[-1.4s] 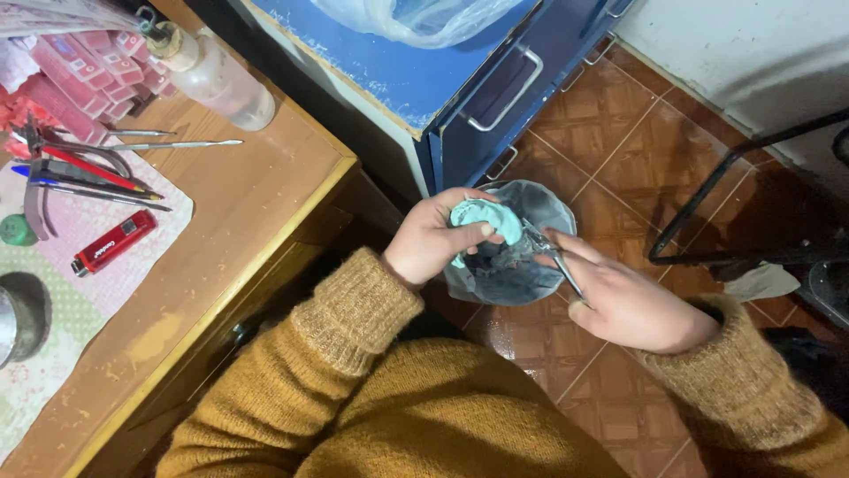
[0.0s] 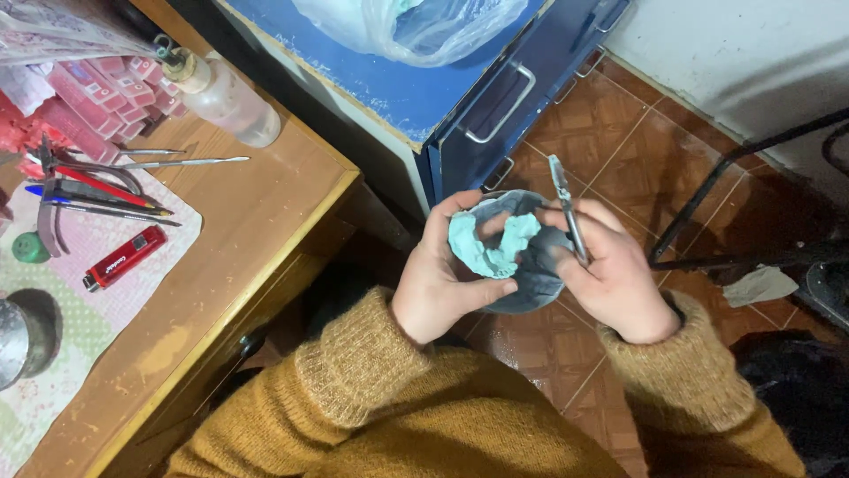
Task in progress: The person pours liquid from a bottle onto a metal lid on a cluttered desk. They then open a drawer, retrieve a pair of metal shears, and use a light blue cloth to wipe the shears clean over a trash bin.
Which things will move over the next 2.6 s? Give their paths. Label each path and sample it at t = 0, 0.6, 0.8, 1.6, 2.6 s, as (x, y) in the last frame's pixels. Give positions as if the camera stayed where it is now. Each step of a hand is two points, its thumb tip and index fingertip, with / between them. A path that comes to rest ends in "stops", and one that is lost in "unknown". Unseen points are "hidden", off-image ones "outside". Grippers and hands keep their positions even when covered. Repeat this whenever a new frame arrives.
light turquoise dental cast: (488, 250) (482, 245) (477, 242) (473, 235) (504, 248)
metal shears: (568, 208) (550, 235) (545, 232) (548, 239) (598, 244)
left hand: (511, 290)/(481, 197) (503, 277)/(473, 200) (497, 270)/(467, 200) (483, 273)/(455, 176) (507, 288)/(489, 179)
right hand: (552, 258)/(540, 218) (576, 279)/(556, 230) (572, 269)/(556, 240) (568, 285)/(554, 230) (589, 289)/(570, 238)

